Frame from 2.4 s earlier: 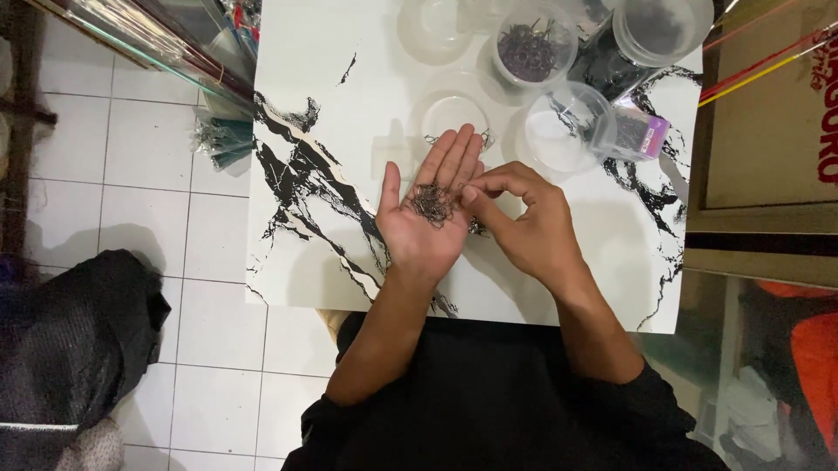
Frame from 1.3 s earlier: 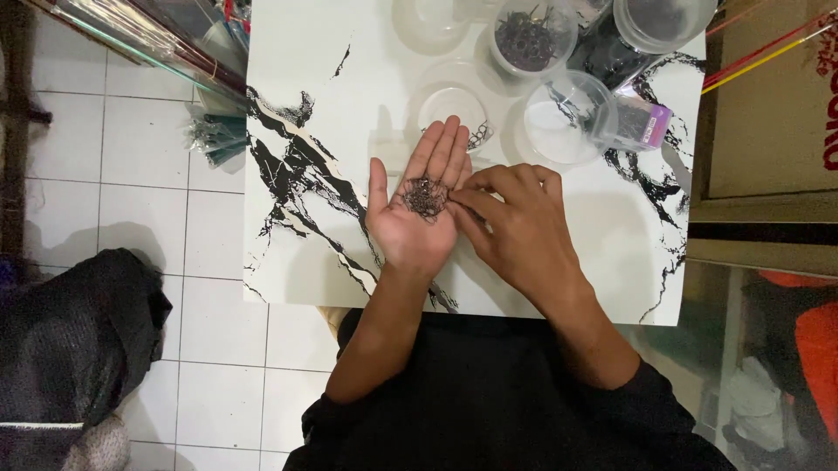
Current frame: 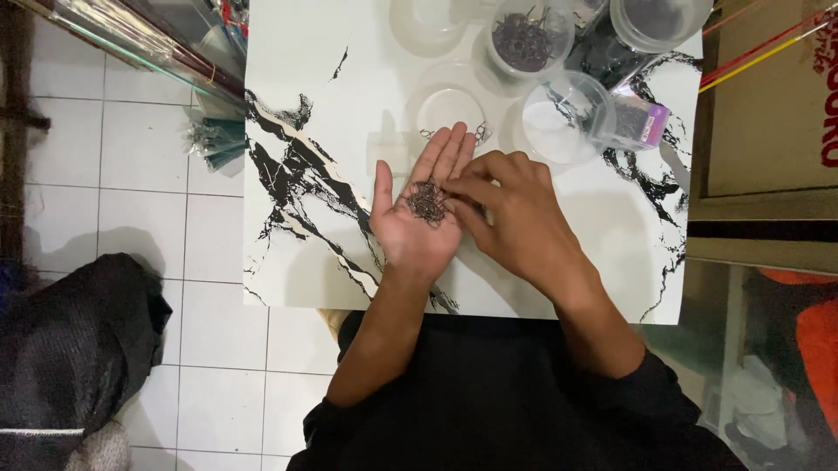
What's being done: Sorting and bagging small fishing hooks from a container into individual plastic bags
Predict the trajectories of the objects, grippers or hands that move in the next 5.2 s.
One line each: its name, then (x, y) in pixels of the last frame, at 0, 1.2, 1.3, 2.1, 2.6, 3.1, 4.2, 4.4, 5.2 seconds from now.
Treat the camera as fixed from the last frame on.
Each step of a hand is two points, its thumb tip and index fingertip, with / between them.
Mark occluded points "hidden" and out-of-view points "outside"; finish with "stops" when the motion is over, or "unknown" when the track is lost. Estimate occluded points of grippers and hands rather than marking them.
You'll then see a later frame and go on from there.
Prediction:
bunch of small dark fishing hooks: (427, 203) (420, 198) (419, 197) (419, 197) (420, 197) (412, 195) (419, 199) (419, 198) (407, 197)
left hand: (380, 162)/(445, 129) (375, 162)/(438, 122) (376, 161)/(437, 123) (372, 159)/(433, 119) (373, 161)/(433, 120) (369, 160)/(424, 120) (380, 161)/(437, 120) (379, 162)/(434, 122) (368, 158)/(420, 120)
right hand: (457, 207)/(450, 195) (445, 216)/(446, 207) (447, 215)/(445, 205) (450, 211)/(441, 196) (439, 211)/(440, 204) (452, 198)/(449, 194) (439, 200)/(438, 192) (440, 200)/(437, 192) (480, 206)/(477, 195)

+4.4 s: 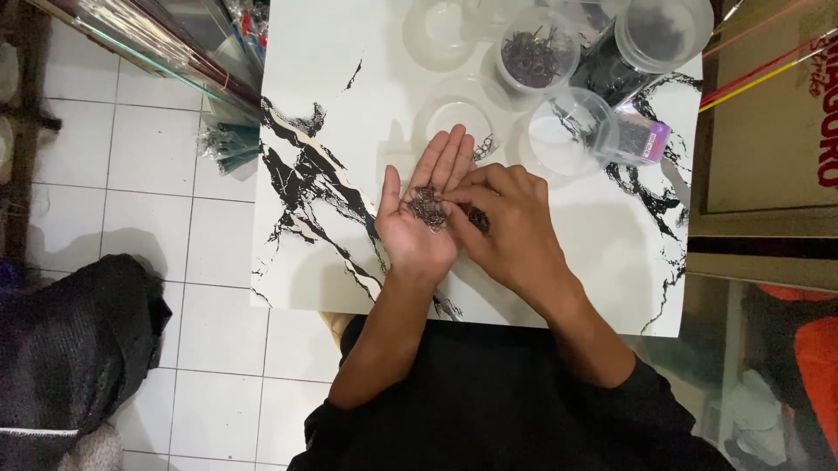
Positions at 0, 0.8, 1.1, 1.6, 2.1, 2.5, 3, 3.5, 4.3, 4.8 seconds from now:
right hand: (449, 209)/(446, 201) (487, 215)/(484, 204) (448, 223)/(449, 206) (458, 209)/(449, 203) (458, 219)/(445, 208) (456, 220)/(443, 212) (455, 218)/(454, 206) (461, 214)/(455, 207) (467, 222)/(463, 214) (467, 214)/(461, 209)

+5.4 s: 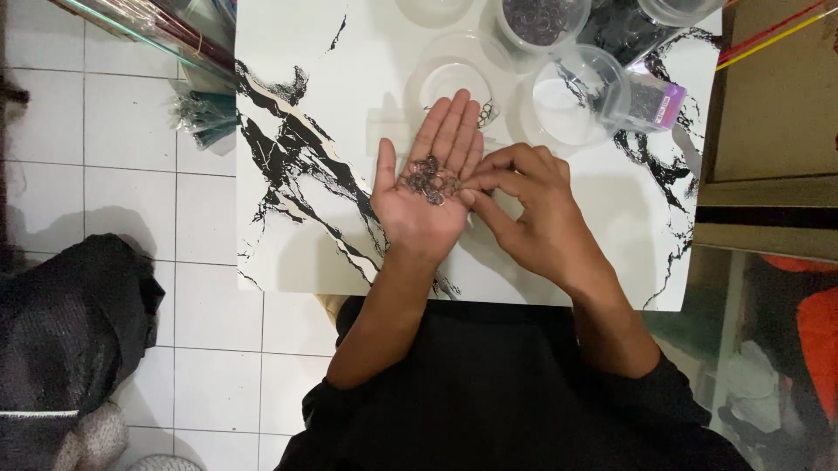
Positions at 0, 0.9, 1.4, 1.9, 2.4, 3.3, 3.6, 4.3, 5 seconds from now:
bunch of small dark fishing hooks: (429, 181) (420, 179) (424, 178) (428, 180) (419, 178) (406, 176) (422, 181) stops
left hand: (383, 139)/(444, 100) (377, 143)/(431, 100) (375, 142)/(433, 99) (380, 145)/(439, 99) (380, 142)/(434, 100) (360, 140)/(418, 96) (376, 144)/(438, 100) (396, 142)/(440, 102) (394, 142)/(438, 103)
right hand: (467, 193)/(462, 190) (460, 197)/(457, 184) (488, 203)/(484, 192) (460, 194)/(460, 184) (479, 186)/(473, 183) (490, 199)/(483, 189) (469, 195)/(467, 186) (456, 190)/(451, 183) (473, 186)/(467, 186)

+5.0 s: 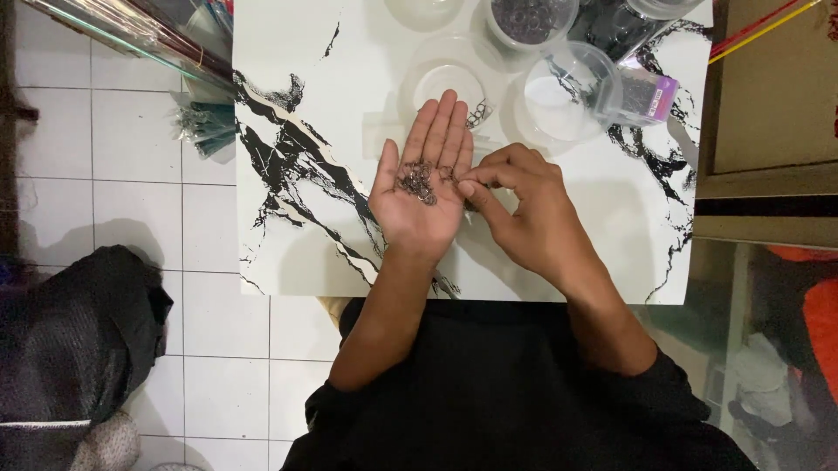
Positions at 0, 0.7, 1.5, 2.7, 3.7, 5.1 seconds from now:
bunch of small dark fishing hooks: (416, 182) (414, 182) (405, 183) (400, 182) (431, 92) (460, 95)
small hinged hook box with blue label: (471, 199) (471, 199) (471, 199) (471, 199) (471, 199) (467, 182)
left hand: (389, 142)/(431, 103) (385, 144)/(428, 104) (375, 145)/(417, 105) (371, 146)/(410, 103) (379, 24)/outside (450, 189)/(455, 163)
right hand: (468, 184)/(462, 183) (469, 191)/(463, 186) (483, 194)/(476, 193) (490, 175)/(484, 175) (468, 185)/(471, 187) (470, 209)/(473, 205)

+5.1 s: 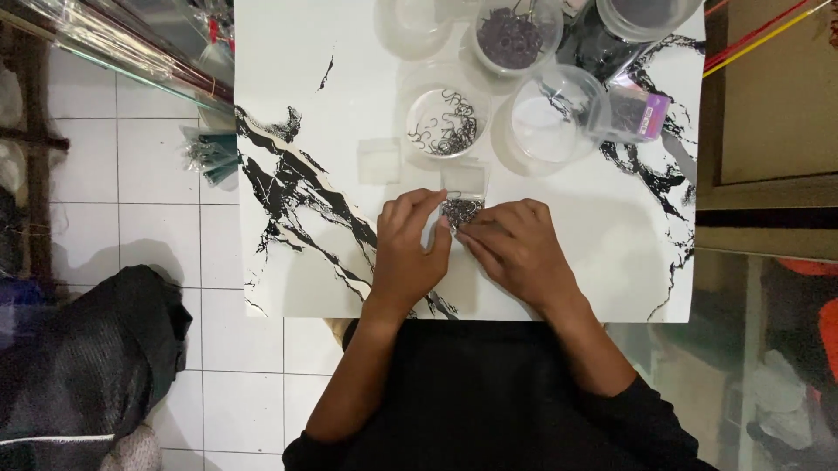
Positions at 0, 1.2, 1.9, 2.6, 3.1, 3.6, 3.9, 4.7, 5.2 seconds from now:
small hinged hook box with blue label: (461, 209) (464, 207) (463, 209) (465, 212) (460, 208) (466, 215) (467, 223) (473, 224) (562, 188)
left hand: (441, 219)/(445, 194) (459, 237)/(462, 227) (467, 231)/(467, 225) (459, 225)/(463, 210) (441, 205)/(428, 169) (436, 219)/(447, 192) (440, 236)/(456, 211) (437, 239)/(458, 216) (458, 237)/(478, 224)
right hand: (463, 237)/(465, 233) (472, 237)/(471, 230) (478, 239)/(479, 232) (495, 225)/(497, 215) (481, 222)/(480, 217) (482, 229)/(483, 188) (468, 251)/(473, 210) (466, 234)/(478, 212) (550, 207)/(565, 183)

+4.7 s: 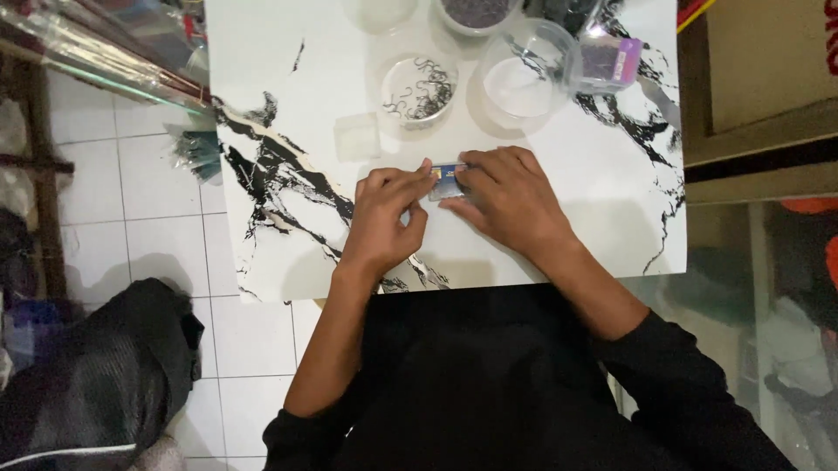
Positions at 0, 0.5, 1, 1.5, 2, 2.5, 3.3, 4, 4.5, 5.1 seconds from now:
small hinged hook box with blue label: (448, 181) (535, 135) (481, 93) (555, 66) stops
small empty clear plastic box: (357, 136) (357, 136) (357, 136) (357, 136) (215, 28) (172, 21) (190, 40) (325, 43) (336, 44) (353, 48)
left hand: (419, 206)/(438, 181) (440, 202)/(458, 186) (425, 201)/(439, 185) (278, 199)/(294, 205) (301, 158)/(295, 134) (311, 142)/(305, 123) (326, 147)/(311, 129) (385, 147)/(381, 124) (398, 140)/(391, 122) (403, 141)/(393, 121)
right hand: (448, 199)/(458, 176) (530, 164)/(542, 137) (484, 138)/(495, 115) (425, 187)/(420, 179) (339, 142)/(326, 111) (337, 148)/(324, 132) (342, 155)/(337, 138) (416, 147)/(413, 116) (420, 137)/(413, 129) (420, 137)/(420, 129)

